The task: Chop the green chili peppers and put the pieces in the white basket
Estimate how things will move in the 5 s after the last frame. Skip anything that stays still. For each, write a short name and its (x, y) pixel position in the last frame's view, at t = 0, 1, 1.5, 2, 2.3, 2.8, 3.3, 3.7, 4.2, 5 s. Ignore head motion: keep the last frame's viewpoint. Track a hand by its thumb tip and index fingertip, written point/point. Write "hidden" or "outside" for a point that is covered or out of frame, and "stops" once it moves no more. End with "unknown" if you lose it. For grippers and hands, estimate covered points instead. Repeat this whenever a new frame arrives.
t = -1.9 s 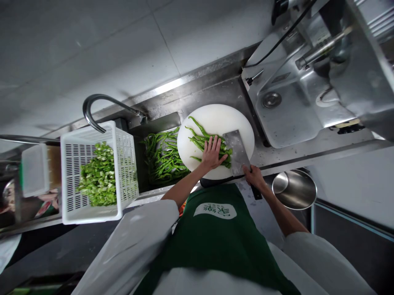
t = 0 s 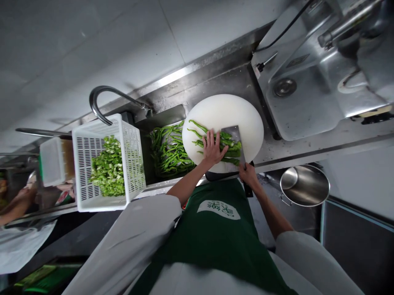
steel cleaver with black handle: (233, 147) (238, 148) (240, 148) (237, 146) (235, 146) (230, 146) (227, 144) (226, 142) (223, 140) (217, 137)
bunch of green chili peppers: (217, 146) (234, 146) (234, 148) (234, 148) (233, 147) (234, 149) (232, 148) (231, 147) (230, 145) (228, 141)
left hand: (227, 147)/(218, 133) (236, 144)/(229, 130) (233, 146)/(224, 132) (220, 143)/(217, 133) (220, 143)/(217, 133) (216, 142)/(213, 131) (216, 142)/(212, 131) (213, 143)/(208, 131) stops

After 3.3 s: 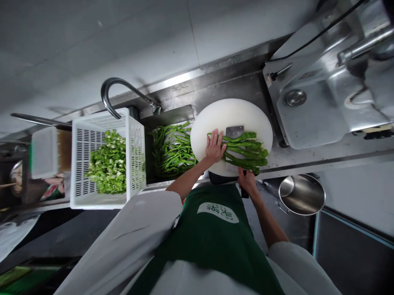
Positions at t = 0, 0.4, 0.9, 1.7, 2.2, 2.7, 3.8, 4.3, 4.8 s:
steel cleaver with black handle: (236, 147) (235, 145) (232, 143) (226, 139) (222, 136) (221, 134) (216, 149) (278, 139) (270, 138)
bunch of green chili peppers: (241, 151) (240, 150) (240, 148) (238, 145) (237, 144) (237, 144) (238, 137) stops
left hand: (225, 144)/(221, 133) (222, 144)/(217, 132) (221, 143)/(217, 132) (220, 143)/(216, 131) (220, 143)/(218, 132) (242, 159)/(245, 135) (211, 97)/(210, 91) (194, 142)/(194, 142) unknown
right hand: (237, 167)/(240, 175) (237, 165)/(239, 174) (234, 162)/(234, 169) (230, 158)/(230, 164) (224, 156)/(225, 159) (224, 158)/(221, 162) (227, 169)/(231, 170) (280, 168)/(284, 172) (271, 163)/(277, 163)

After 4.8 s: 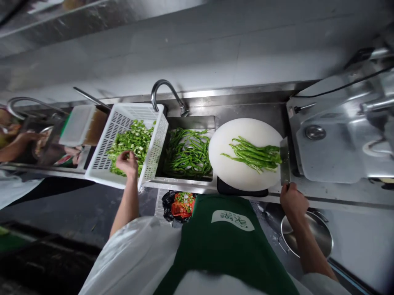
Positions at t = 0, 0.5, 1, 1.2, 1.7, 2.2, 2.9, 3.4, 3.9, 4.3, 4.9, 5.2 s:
steel cleaver with black handle: (285, 161) (289, 164) (270, 157) (273, 158) (261, 157) (264, 154) (257, 153) (258, 144) (251, 145) (244, 145) (240, 149) (240, 144)
bunch of green chili peppers: (254, 155) (254, 155) (244, 153) (243, 153) (238, 153) (240, 151) (236, 152) (238, 150) stops
right hand: (282, 185)/(287, 187) (286, 187)/(289, 190) (270, 183)/(271, 184) (271, 182)/(272, 183) (264, 181)/(264, 182) (269, 178)/(267, 178) (263, 178)/(261, 176) (261, 168)/(261, 170) (253, 165)/(253, 166) (246, 169)/(246, 168) (241, 168)/(242, 168) (241, 162)/(242, 164)

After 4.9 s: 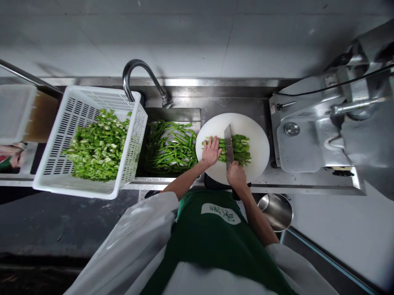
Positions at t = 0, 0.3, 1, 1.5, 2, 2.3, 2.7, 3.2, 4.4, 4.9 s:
steel cleaver with black handle: (229, 146) (229, 140) (222, 138) (219, 139) (211, 140) (235, 138) (247, 146) (265, 163) (252, 158) (120, 139)
bunch of green chili peppers: (229, 150) (228, 148) (229, 147) (227, 148) (229, 149) (229, 149) (234, 148) (234, 149) (240, 148) (101, 137)
left hand: (221, 148)/(219, 138) (219, 146)/(217, 135) (212, 145)/(210, 133) (205, 143)/(203, 134) (209, 148)/(207, 139) (217, 157)/(211, 139) (232, 144)/(225, 133) (236, 163)/(228, 144) (255, 164)/(258, 157) (123, 138)/(111, 128)
right hand: (230, 165)/(230, 165) (230, 159)/(230, 160) (224, 160)/(225, 162) (221, 160)/(221, 160) (216, 159)/(217, 159) (242, 159)/(243, 161) (251, 169)/(251, 166) (263, 176)/(267, 183) (238, 179)/(239, 185) (135, 165)/(143, 169)

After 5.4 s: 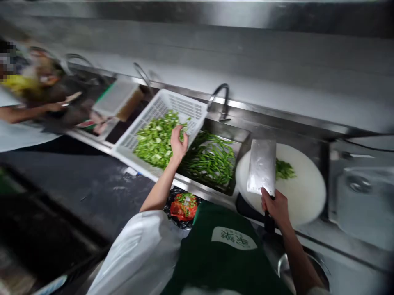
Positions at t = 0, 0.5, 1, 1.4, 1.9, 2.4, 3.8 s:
steel cleaver with black handle: (262, 167) (317, 223) (312, 193) (283, 178) (288, 181) (224, 149) (307, 210)
small pile of chopped green chili: (284, 170) (292, 172) (309, 180) (298, 171) (303, 173) (233, 139) hidden
left hand: (186, 134)/(184, 126) (273, 186)/(284, 164) (278, 192)/(291, 177) (287, 186)/(290, 171) (294, 187)/(296, 177) (229, 147)/(226, 136) (281, 186)/(284, 175)
right hand: (260, 188)/(267, 198) (308, 237)/(306, 250) (306, 208)/(311, 220) (278, 195)/(282, 203) (278, 196)/(278, 205) (222, 171)/(227, 176) (301, 228)/(304, 239)

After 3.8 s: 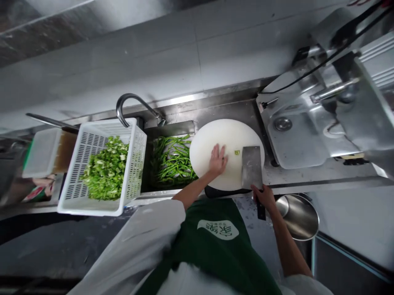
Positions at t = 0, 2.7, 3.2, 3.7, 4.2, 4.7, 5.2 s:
steel cleaver with black handle: (252, 168) (226, 153) (233, 158) (250, 157) (257, 158) stops
bunch of green chili peppers: hidden (161, 152) (159, 150) (202, 148) (217, 150) (216, 153) (216, 156)
left hand: (227, 158)/(226, 147) (167, 154)/(164, 154) (167, 141)/(165, 143) (202, 137)/(199, 138) (205, 148)/(204, 151) (204, 155)/(204, 157) (208, 159)/(206, 157)
right hand: (251, 186)/(257, 193) (231, 172)/(234, 175) (237, 176)/(240, 181) (252, 176)/(253, 181) (258, 178)/(258, 181) stops

